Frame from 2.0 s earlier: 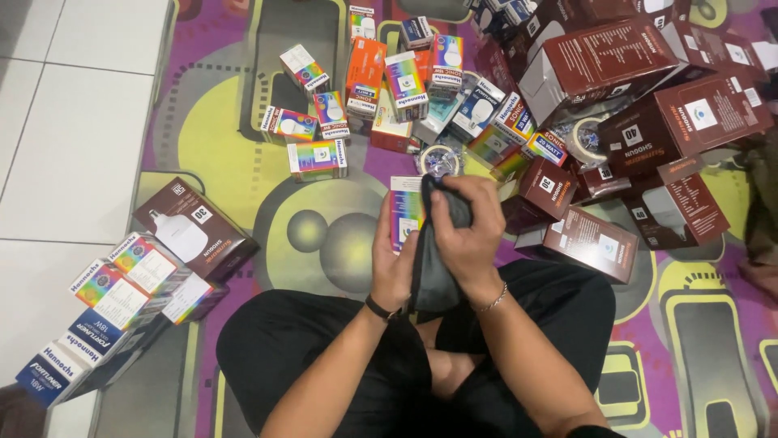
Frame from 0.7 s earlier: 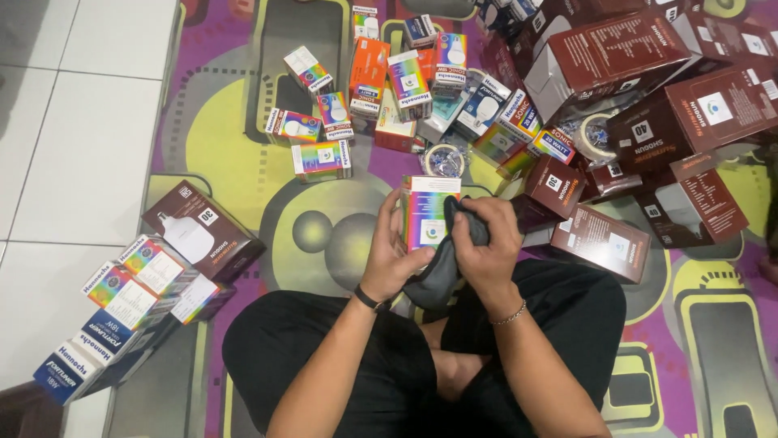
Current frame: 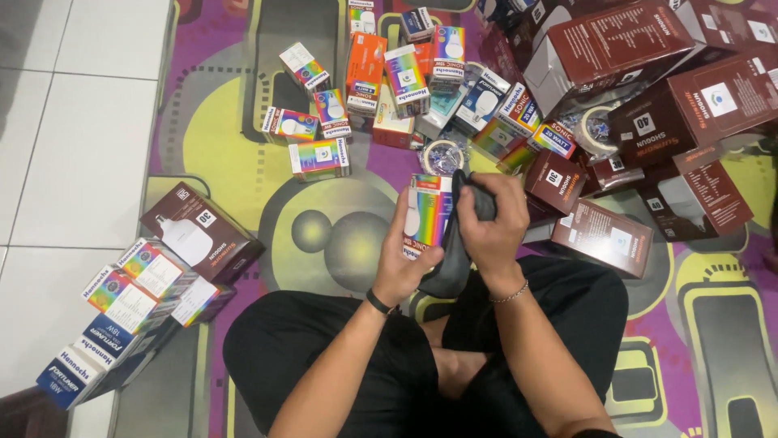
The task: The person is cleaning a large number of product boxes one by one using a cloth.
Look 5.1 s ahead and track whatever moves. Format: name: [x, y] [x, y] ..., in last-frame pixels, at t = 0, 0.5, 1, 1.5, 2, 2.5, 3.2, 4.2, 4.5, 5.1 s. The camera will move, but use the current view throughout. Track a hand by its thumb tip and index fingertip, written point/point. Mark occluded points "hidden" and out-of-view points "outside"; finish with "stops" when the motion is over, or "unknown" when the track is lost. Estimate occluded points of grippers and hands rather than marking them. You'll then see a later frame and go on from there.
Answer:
dark grey cloth: [452, 249] [438, 242] [448, 224] [471, 251] [467, 253] [449, 261] [445, 230] [458, 251] [439, 272] [324, 234]
rainbow Hannochs bulb box: [429, 217] [423, 218] [420, 227] [431, 224] [426, 223] [420, 221] [414, 220] [434, 225] [413, 208] [277, 186]
left hand: [442, 249]/[402, 188] [414, 228]/[403, 194] [424, 236]/[407, 199] [420, 231]/[407, 202] [416, 229]/[401, 201] [415, 225]/[398, 193] [409, 225]/[396, 193] [447, 248]/[416, 194] [416, 229]/[380, 183] [278, 205]/[254, 194]
right hand: [468, 185]/[473, 177] [434, 240]/[446, 202] [452, 228]/[453, 197] [506, 214]/[521, 195] [471, 210]/[474, 202] [445, 229]/[451, 204] [439, 208]/[437, 193] [465, 196]/[465, 189] [448, 212]/[447, 205] [309, 180]/[307, 175]

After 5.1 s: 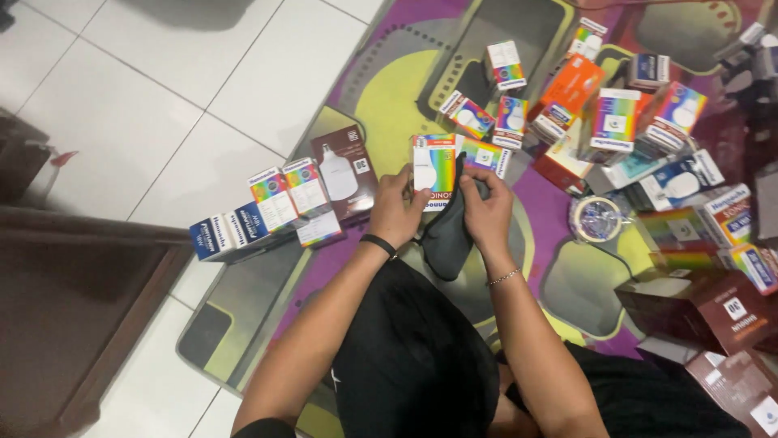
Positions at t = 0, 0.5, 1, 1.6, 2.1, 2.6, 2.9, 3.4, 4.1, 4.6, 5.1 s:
dark grey cloth: [449, 234] [370, 216] [370, 220] [373, 219] [386, 220] [512, 256] [651, 336] [666, 364] [666, 380] [573, 324] [582, 306]
rainbow Hannochs bulb box: [435, 170] [333, 170] [337, 172] [326, 174] stops
maroon Sunsonic 30 bulb box: [693, 310] [693, 310] [693, 310] [693, 310] [693, 310] [693, 310] [693, 310] [671, 303] [652, 288] [532, 270] [535, 273]
left hand: [428, 188]/[408, 167] [343, 195]/[318, 180] [333, 196]/[318, 176] [310, 215]/[285, 190] [310, 215]/[293, 198] [465, 216]/[469, 194] [627, 298]/[640, 276] [674, 333]/[702, 272] [658, 342]/[680, 241] [554, 280]/[527, 207] [557, 277]/[538, 206]
right hand: [463, 178]/[464, 173] [363, 168]/[363, 164] [365, 169]/[365, 166] [369, 175]/[369, 172] [387, 175]/[387, 171] [538, 212]/[539, 204] [710, 313]/[707, 307] [722, 344]/[722, 343] [736, 335]/[728, 323] [583, 260]/[599, 246] [593, 242]/[598, 227]

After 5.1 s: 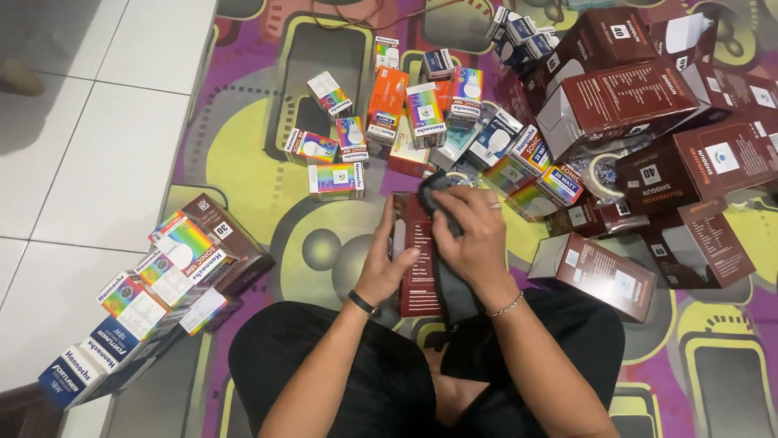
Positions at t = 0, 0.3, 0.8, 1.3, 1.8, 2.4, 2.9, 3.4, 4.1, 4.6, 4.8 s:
dark grey cloth: [450, 265] [452, 255] [448, 255] [435, 267] [431, 263] [436, 249] [448, 259] [454, 268] [419, 251] [415, 251] [438, 265]
maroon Sunsonic 30 bulb box: [419, 254] [423, 244] [425, 245] [407, 234] [417, 238] [419, 242] [416, 252] [420, 248] [420, 221] [433, 222] [420, 226]
left hand: [423, 250]/[391, 198] [410, 251]/[373, 192] [413, 251]/[376, 194] [395, 240]/[353, 188] [401, 235]/[365, 189] [406, 236]/[370, 190] [428, 265]/[390, 201] [419, 253]/[382, 198] [414, 264]/[377, 206] [415, 260]/[394, 213] [422, 259]/[399, 211]
right hand: [435, 210]/[432, 197] [452, 249]/[450, 239] [446, 233]/[444, 223] [437, 251]/[435, 243] [430, 253]/[428, 245] [434, 242]/[435, 234] [445, 214]/[447, 200] [461, 216]/[461, 204] [418, 254]/[415, 245] [408, 253]/[408, 244] [434, 234]/[433, 225]

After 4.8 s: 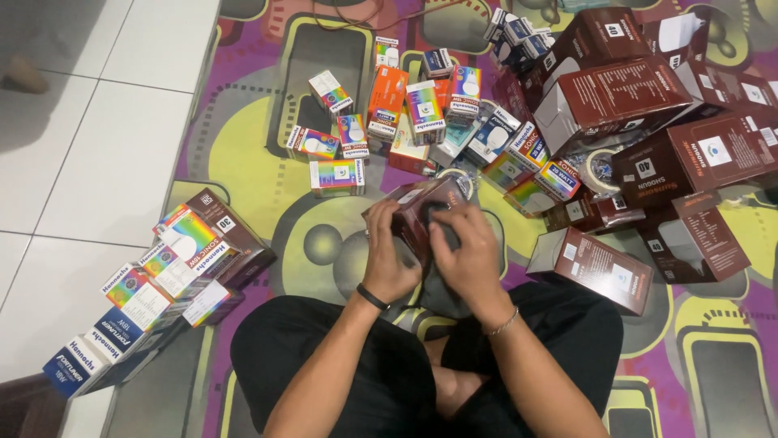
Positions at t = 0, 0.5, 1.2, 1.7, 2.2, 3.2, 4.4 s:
dark grey cloth: [438, 255] [436, 259] [462, 261] [461, 252] [489, 270] [450, 280] [442, 280]
maroon Sunsonic 30 bulb box: [419, 219] [422, 219] [426, 232] [423, 230] [441, 242] [423, 256] [415, 244]
left hand: [422, 251]/[399, 203] [430, 258]/[408, 210] [426, 268]/[418, 211] [422, 266]/[407, 204] [428, 251]/[411, 199] [387, 225]/[415, 228] [382, 215]/[399, 208]
right hand: [434, 225]/[433, 216] [431, 232]/[430, 225] [468, 204]/[470, 194] [466, 200]/[465, 193] [520, 203]/[512, 201] [435, 247]/[436, 229] [438, 251]/[439, 235]

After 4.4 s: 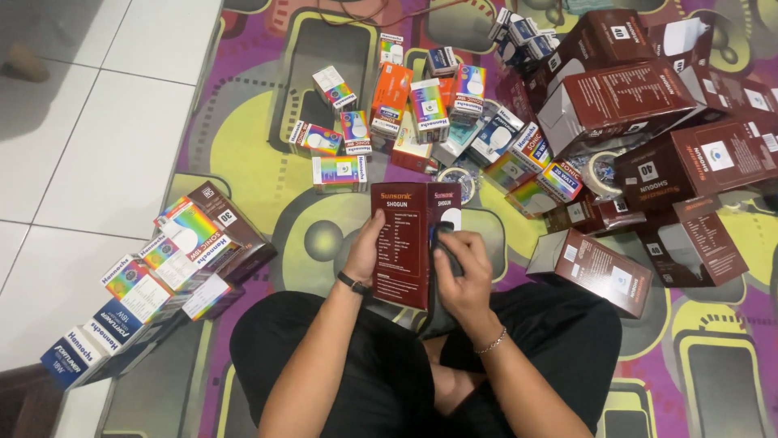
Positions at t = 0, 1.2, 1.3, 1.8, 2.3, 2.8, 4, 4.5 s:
dark grey cloth: [440, 280] [452, 273] [467, 273] [454, 270] [433, 275] [432, 279] [458, 266] [453, 267]
maroon Sunsonic 30 bulb box: [413, 243] [419, 223] [432, 235] [430, 234] [414, 224] [416, 221] [424, 237] [420, 241]
left hand: [381, 214]/[398, 208] [417, 235]/[414, 214] [430, 246]/[425, 223] [427, 245]/[421, 224] [414, 237]/[401, 215] [409, 233]/[406, 218] [426, 248]/[417, 217] [430, 252]/[415, 210]
right hand: [437, 251]/[438, 235] [451, 240]/[451, 228] [468, 222]/[467, 211] [453, 244]/[453, 232] [433, 256]/[433, 243] [421, 231]/[424, 218] [453, 198]/[456, 186] [452, 200]/[453, 188]

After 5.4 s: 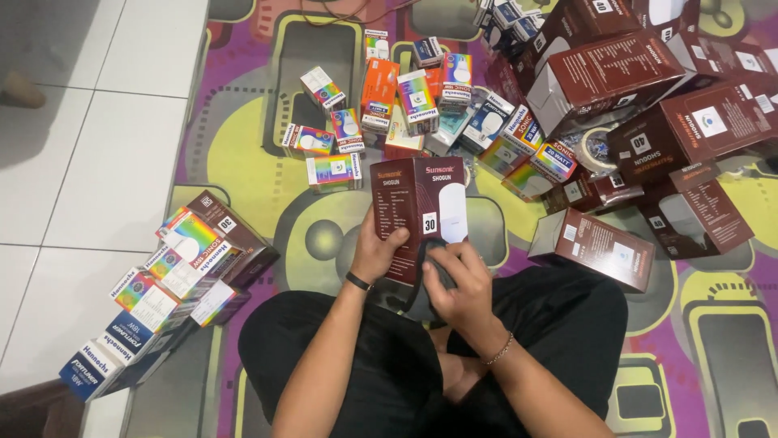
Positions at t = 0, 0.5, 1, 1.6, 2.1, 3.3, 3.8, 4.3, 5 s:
dark grey cloth: [432, 274] [462, 245] [453, 237] [470, 257] [461, 246] [438, 272] [444, 263] [453, 241] [431, 256]
maroon Sunsonic 30 bulb box: [418, 217] [417, 222] [412, 228] [418, 217] [411, 214] [411, 210] [402, 215] [400, 225] [393, 210]
left hand: [410, 228]/[397, 195] [415, 237]/[401, 203] [425, 243]/[407, 205] [414, 231]/[400, 199] [411, 227]/[397, 200] [401, 231]/[386, 196] [394, 239]/[400, 219] [398, 246]/[406, 226] [377, 236]/[391, 222]
right hand: [425, 262]/[426, 253] [471, 175]/[470, 168] [451, 165]/[453, 158] [472, 214]/[472, 208] [457, 214]/[459, 207] [443, 237]/[448, 226] [450, 199]/[451, 181] [448, 167]/[451, 159] [414, 190]/[418, 178]

